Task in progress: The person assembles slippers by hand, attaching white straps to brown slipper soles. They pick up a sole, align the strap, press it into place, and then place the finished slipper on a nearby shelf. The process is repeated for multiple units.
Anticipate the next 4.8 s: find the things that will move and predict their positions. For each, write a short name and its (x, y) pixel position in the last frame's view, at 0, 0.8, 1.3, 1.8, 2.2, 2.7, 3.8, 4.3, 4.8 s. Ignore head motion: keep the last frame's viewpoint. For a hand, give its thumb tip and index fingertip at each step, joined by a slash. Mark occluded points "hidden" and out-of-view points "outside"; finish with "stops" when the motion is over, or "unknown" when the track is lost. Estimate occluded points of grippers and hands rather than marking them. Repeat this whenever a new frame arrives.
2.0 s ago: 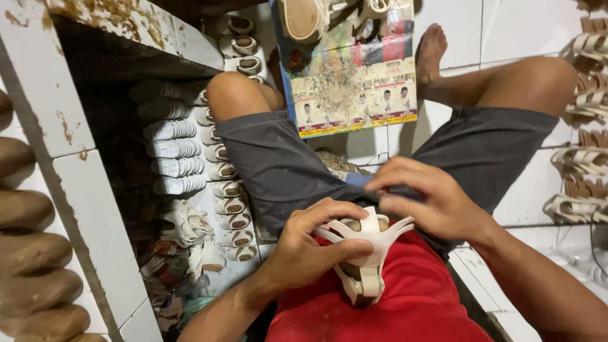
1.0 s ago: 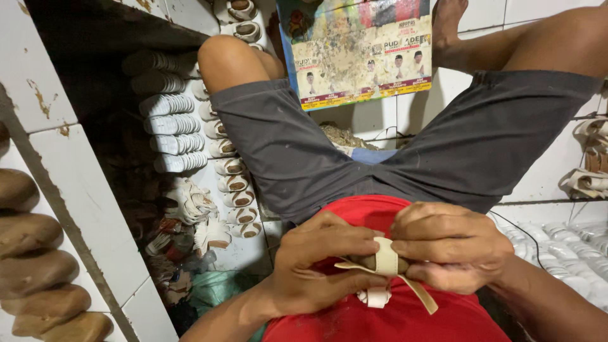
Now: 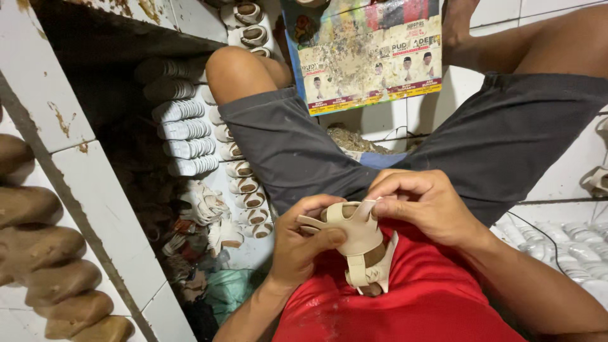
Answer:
white strappy sandal on a last: (359, 244) (370, 270) (371, 241) (376, 259) (385, 251) (400, 244) (390, 251) (396, 247) (364, 98)
left hand: (340, 234)/(339, 202) (355, 275)/(354, 234) (366, 234)/(363, 200) (377, 261)/(378, 220) (390, 254)/(368, 174) (368, 214)/(378, 217) (375, 218)/(378, 221) (377, 214)/(395, 167) (344, 102)/(357, 76)
right hand: (376, 205)/(368, 203) (381, 252)/(306, 190) (403, 194)/(399, 192) (391, 225)/(380, 220) (412, 215)/(411, 136) (426, 227)/(444, 130) (412, 250)/(419, 144) (419, 249)/(427, 145) (387, 171)/(425, 101)

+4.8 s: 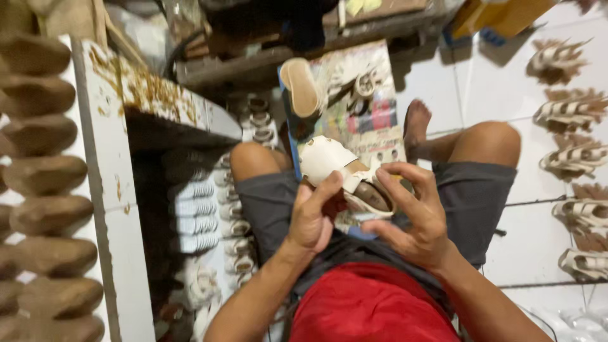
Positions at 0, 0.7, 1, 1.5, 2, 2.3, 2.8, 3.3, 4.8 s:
white strappy sandal on a last: (344, 176) (343, 168) (344, 169) (361, 138) (339, 130) (281, 188) (285, 192) (286, 191) (304, 210)
left hand: (331, 179)/(339, 162) (331, 177)/(330, 149) (331, 173)/(330, 151) (372, 173)/(353, 147) (330, 174)/(316, 165) (286, 193)/(276, 188) (288, 193)/(281, 188) (288, 194)/(283, 187) (302, 228)/(291, 221)
right hand: (364, 229)/(382, 176) (364, 201)/(381, 178) (361, 202)/(380, 171) (401, 153)/(398, 133) (357, 167)/(360, 160) (291, 195)/(276, 177) (289, 181)/(290, 177) (289, 188)/(292, 179) (295, 193)/(296, 189)

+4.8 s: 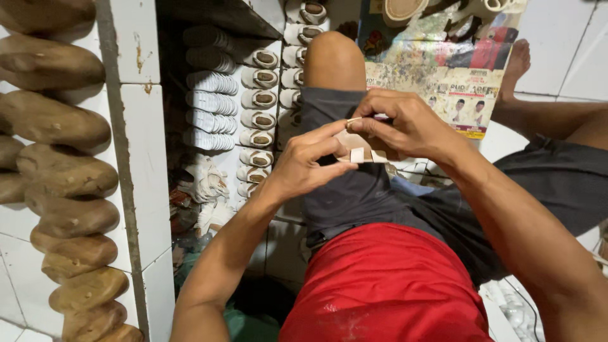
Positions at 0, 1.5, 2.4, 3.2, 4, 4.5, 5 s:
white strappy sandal on a last: (359, 147) (401, 132) (356, 124) (364, 130) (456, 63) (452, 69) (415, 143)
left hand: (350, 167)/(341, 156) (369, 137)/(409, 140) (346, 145)/(331, 134) (348, 153)/(339, 136) (431, 128)/(409, 55) (442, 114)/(435, 39) (407, 149)/(405, 112)
right hand: (356, 124)/(356, 119) (401, 105)/(442, 83) (349, 108)/(351, 96) (363, 115)/(353, 81) (458, 108)/(439, 67) (442, 103)/(435, 78) (432, 143)/(411, 127)

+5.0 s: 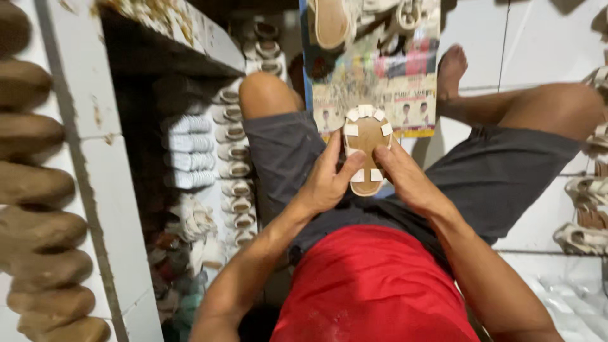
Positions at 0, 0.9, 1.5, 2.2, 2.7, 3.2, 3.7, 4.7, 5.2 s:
white strappy sandal on a last: (367, 149) (368, 205) (367, 178) (354, 148) (369, 221) (260, 186) (264, 164) hidden hidden
left hand: (358, 155)/(352, 123) (361, 190)/(366, 183) (314, 143)/(324, 114) (324, 115)/(367, 109) (342, 256)/(374, 206) (259, 185)/(263, 183) (258, 152)/(252, 157) outside outside
right hand: (381, 146)/(364, 136) (380, 188)/(368, 174) (387, 202)/(388, 179) (376, 180)/(366, 198) (392, 212)/(401, 218) (433, 117)/(428, 130) (488, 159)/(485, 165) (369, 146)/(370, 131) (366, 147)/(361, 127)

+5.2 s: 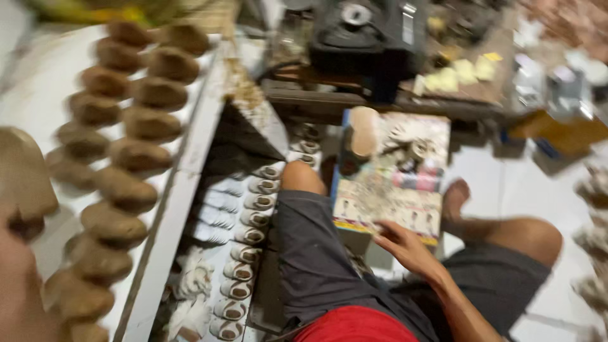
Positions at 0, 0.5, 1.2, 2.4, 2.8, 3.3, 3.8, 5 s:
brown wooden shoe last: (21, 181) (398, 251) (386, 238) (403, 194) (416, 197) (415, 202) (349, 205) (417, 186)
brown wooden shoe last: (24, 223) (376, 211) (384, 197) stops
tan insole with white edge: (363, 131) (363, 131) (365, 132) (382, 171) (403, 174) (413, 183) (356, 208) hidden
left hand: (31, 198)/(43, 200) (377, 220)/(384, 215) (369, 123)/(362, 102) (382, 202)/(377, 180) (429, 229)/(395, 171) (426, 238)/(400, 171) (345, 219)/(331, 182) (416, 205)/(435, 164)
right hand: (377, 238)/(375, 222) (406, 229)/(397, 225) (385, 227)/(389, 212) (399, 214)/(420, 185) (402, 234)/(445, 201) (413, 232)/(439, 210) (410, 163)/(424, 150) (422, 138)/(419, 140)

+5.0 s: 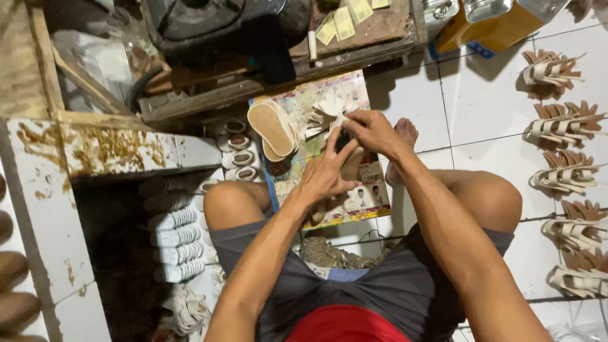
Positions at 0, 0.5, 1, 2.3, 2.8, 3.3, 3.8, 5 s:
brown wooden shoe last: (350, 166) (350, 155) (348, 163) (337, 217) (369, 328) (357, 256) (309, 202) outside
tan insole with white edge: hidden hidden (356, 159) (324, 187) (373, 281) (353, 219) (317, 189) (403, 308)
white strap upper: (333, 114) (334, 116) (367, 101) (367, 227) outside (386, 264) (354, 242) (330, 313)
left hand: (356, 185)/(360, 137) (347, 183)/(359, 139) (354, 186)/(367, 142) (360, 277)/(307, 192) outside/(368, 272) (367, 340)/(325, 234) (319, 241)/(281, 175) outside/(395, 295)
right hand: (333, 118)/(333, 118) (343, 109)/(339, 117) (378, 73)/(369, 81) (357, 238)/(370, 220) (414, 306)/(345, 261) (388, 231)/(385, 202) (328, 243)/(348, 211) (448, 328)/(373, 300)

